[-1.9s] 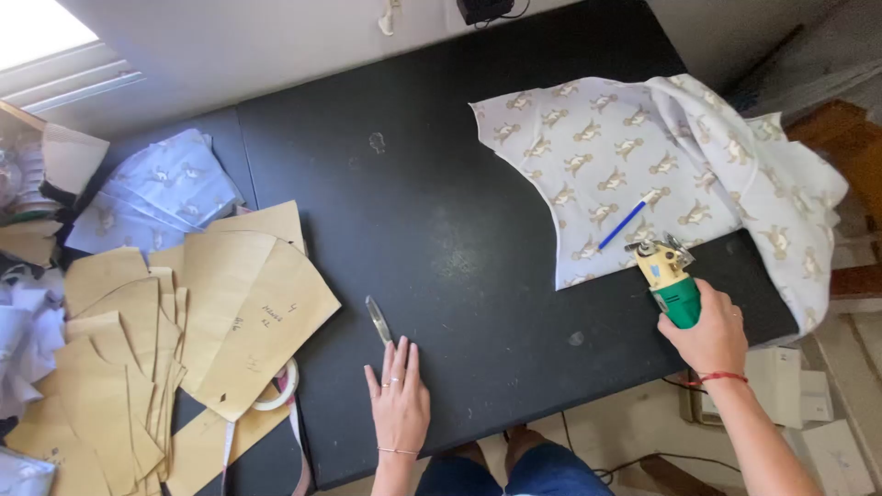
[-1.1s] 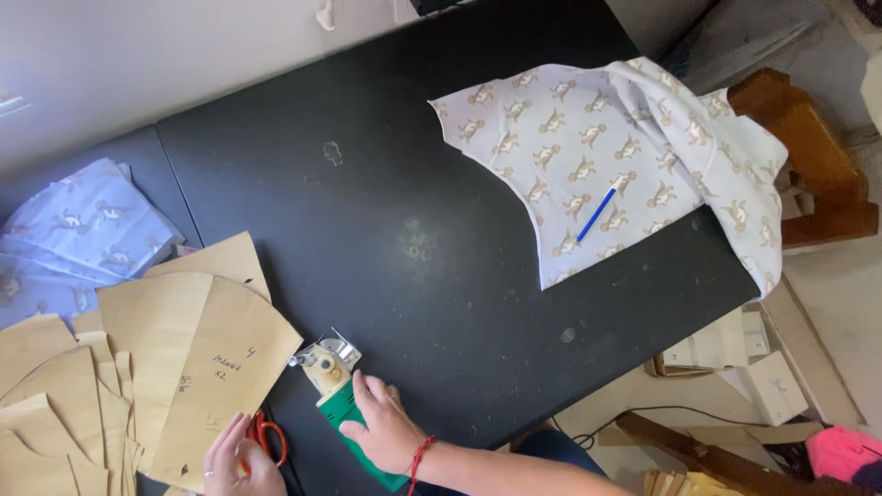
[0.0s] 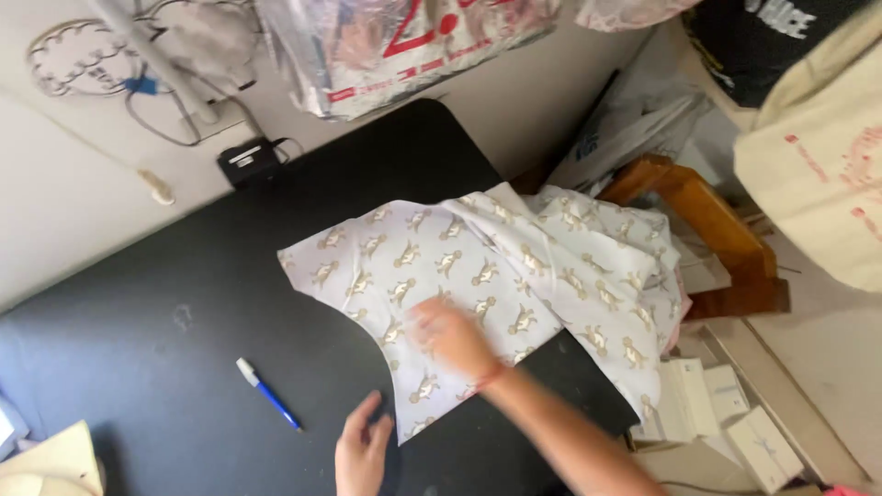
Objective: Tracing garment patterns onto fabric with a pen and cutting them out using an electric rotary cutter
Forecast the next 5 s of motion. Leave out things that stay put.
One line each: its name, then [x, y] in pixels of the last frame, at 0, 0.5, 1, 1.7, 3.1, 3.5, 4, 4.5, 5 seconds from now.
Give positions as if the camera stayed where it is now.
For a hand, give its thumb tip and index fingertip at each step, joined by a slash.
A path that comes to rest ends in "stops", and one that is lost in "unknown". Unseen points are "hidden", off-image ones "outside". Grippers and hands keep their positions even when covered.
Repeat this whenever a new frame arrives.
large dinosaur-print fabric: [489, 282] [540, 276] [475, 280] [413, 301] [452, 332] [320, 360] [300, 313] [421, 334] [450, 326]
left hand: [387, 422]/[375, 397] [391, 268]/[384, 270] outside [399, 440]/[403, 422] unknown
right hand: [416, 335]/[416, 332] [761, 227]/[765, 226] [778, 449]/[728, 407] [530, 275]/[521, 276] [518, 241]/[512, 229] unknown

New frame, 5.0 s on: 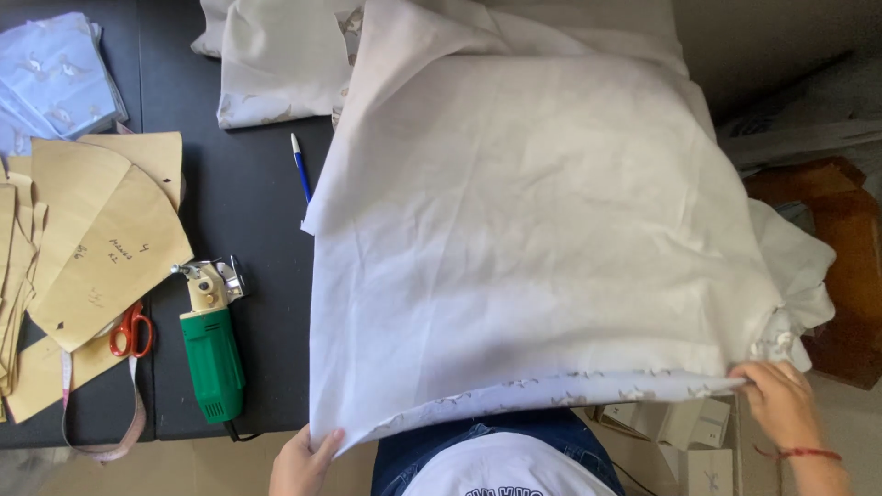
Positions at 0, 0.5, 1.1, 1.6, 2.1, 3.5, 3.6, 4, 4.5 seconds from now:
large dinosaur-print fabric: [537, 220] [532, 201] [527, 190] [530, 185] [531, 188] [534, 213] [535, 209] [443, 150] [443, 150]
left hand: [339, 430]/[331, 434] [318, 276]/[334, 266] [332, 269]/[338, 260] [333, 292]/[307, 275] [332, 336]/[326, 348] [505, 336]/[500, 301] [472, 324]/[455, 281] [393, 351]/[352, 326] [177, 407]/[182, 398]
right hand: [737, 396]/[731, 386] [779, 282]/[785, 269] [764, 267]/[768, 257] [729, 263]/[754, 263] [747, 323]/[752, 327] [512, 330]/[505, 296] [543, 320]/[548, 277] [575, 306]/[585, 272] [308, 251]/[292, 232]

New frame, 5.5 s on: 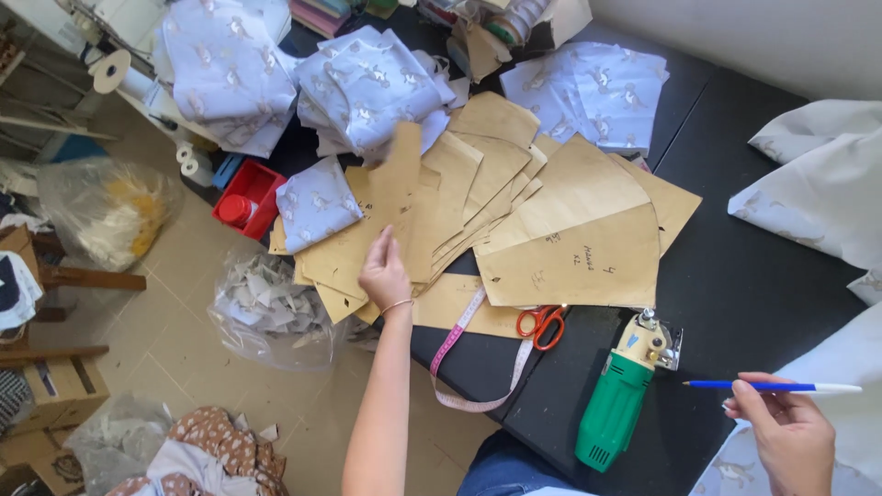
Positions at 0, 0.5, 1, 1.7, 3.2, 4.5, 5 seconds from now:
blue pen with white cap: [772, 387] [761, 376] [764, 394] [775, 383] [755, 370] stops
stack of brown paper patterns: [420, 200] [429, 189] [439, 182] [429, 171] [462, 167] [413, 140] [414, 139]
left hand: [396, 238]/[390, 225] [416, 240]/[422, 218] [444, 231]/[431, 213] [384, 202]/[373, 210] [456, 234]/[436, 205] [371, 169]/[361, 192] [373, 172]/[361, 193]

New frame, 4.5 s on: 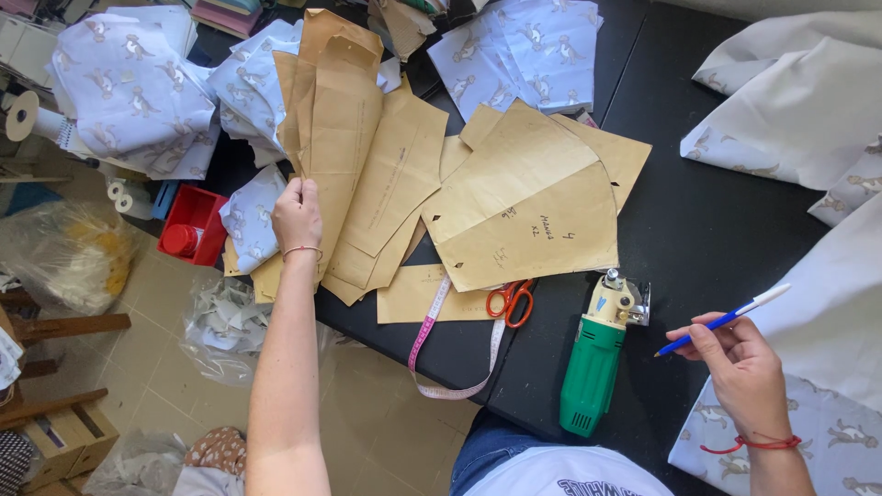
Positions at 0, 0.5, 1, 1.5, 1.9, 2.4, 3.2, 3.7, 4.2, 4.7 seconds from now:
blue pen with white cap: [722, 320] [724, 320] [728, 322] [641, 209] [679, 280] [723, 353] [720, 332] [730, 330] stops
wide paper sleeve pattern marked 4: [528, 203] [528, 203] [528, 203] [533, 204] [559, 252] [594, 323] [587, 317] stops
left hand: [307, 181]/[302, 206] [309, 183]/[302, 208] [334, 188]/[325, 192] [331, 188]/[322, 188] [332, 191]/[322, 193] [332, 190]/[325, 195] [323, 189]/[322, 196] [312, 185]/[312, 213] [330, 200]/[312, 174] [331, 198]/[312, 168]
right hand: [698, 328]/[693, 325] [697, 328]/[692, 325] [701, 329]/[697, 324] [631, 233]/[626, 227] [641, 305]/[645, 285] [689, 367]/[689, 355] [685, 343]/[687, 327] stops

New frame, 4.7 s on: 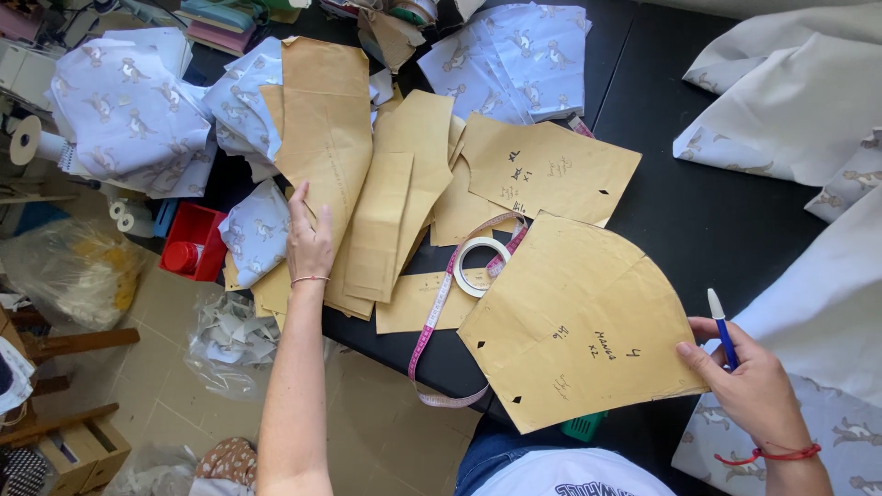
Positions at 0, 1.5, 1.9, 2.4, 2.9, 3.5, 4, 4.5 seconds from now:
blue pen with white cap: [724, 333] [717, 331] [712, 331] [720, 341] [727, 346] [673, 333] [657, 339] [645, 376]
wide paper sleeve pattern marked 4: [582, 324] [578, 324] [575, 322] [574, 320] [573, 287] [453, 264] stops
paper bodice pattern marked L: hidden hidden [311, 271] [305, 230] [295, 214] [303, 207] [397, 226] [537, 254]
stack of brown paper patterns: [327, 152] [337, 182] [319, 189] [299, 196] [272, 179] [263, 187] [345, 237] [345, 237]
left hand: [325, 213]/[306, 183] [319, 232]/[316, 225] [326, 253]/[301, 211] [276, 252]/[273, 237] [261, 249]/[256, 238] [293, 251]/[279, 265] [394, 290]/[385, 295] [506, 330]/[476, 294]
right hand: [684, 346]/[686, 331] [680, 346]/[681, 330] [673, 344]/[674, 328] [680, 349]/[680, 329] [670, 325]/[682, 319] [624, 341]/[620, 322] [616, 350]/[606, 334] [620, 396]/[598, 357]

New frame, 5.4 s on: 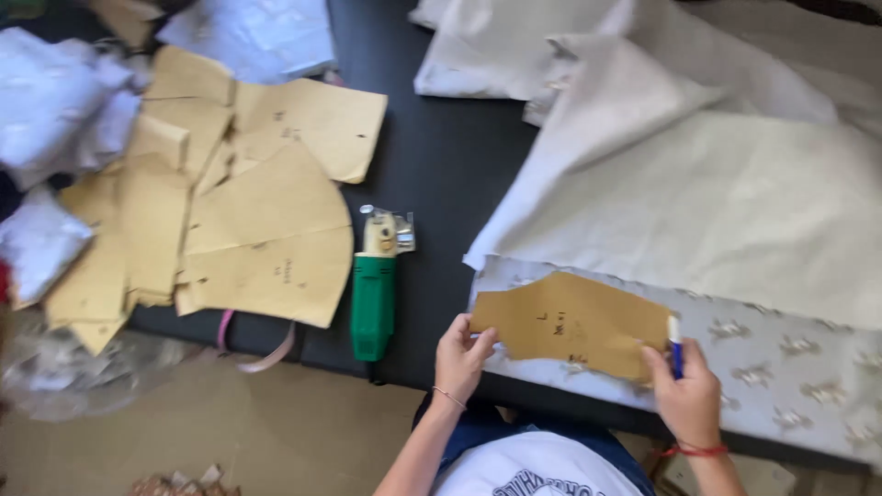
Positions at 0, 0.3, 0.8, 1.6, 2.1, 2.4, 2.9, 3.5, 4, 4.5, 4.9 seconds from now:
blue pen with white cap: [677, 350] [559, 281] [358, 265] [397, 256] [486, 284] [658, 369] [743, 337] [781, 263] [781, 258] [828, 294] outside
large dinosaur-print fabric: [696, 214] [696, 214] [696, 214] [696, 214] [696, 214] [696, 214] [696, 214] [680, 230] [667, 238] [655, 241] [650, 232]
paper bodice pattern marked L: [572, 324] [457, 279] [279, 242] stops
long paper trouser pattern: hidden hidden hidden [79, 83] [296, 203] [525, 384] [617, 332] [620, 313] stops
stack of brown paper patterns: [138, 220] [138, 220] [138, 220] [156, 193] [150, 207] stops
left hand: [491, 327]/[485, 322] [340, 292]/[332, 283] [218, 228]/[197, 211] [96, 141]/[85, 138] [306, 262]/[309, 261] [554, 305]/[566, 298] [525, 297]/[519, 277] [571, 162]/[555, 156] [554, 113]/[543, 94] [523, 246]/[507, 232] [504, 247]/[490, 249]
right hand: [646, 347]/[663, 353] [530, 289]/[542, 290] [336, 278]/[335, 281] [374, 266]/[370, 264] [453, 290]/[459, 254] [613, 388]/[612, 346] [709, 343]/[727, 341] [781, 268]/[775, 244] [789, 267]/[773, 239] [792, 315]/[803, 302] [837, 304]/[855, 305]

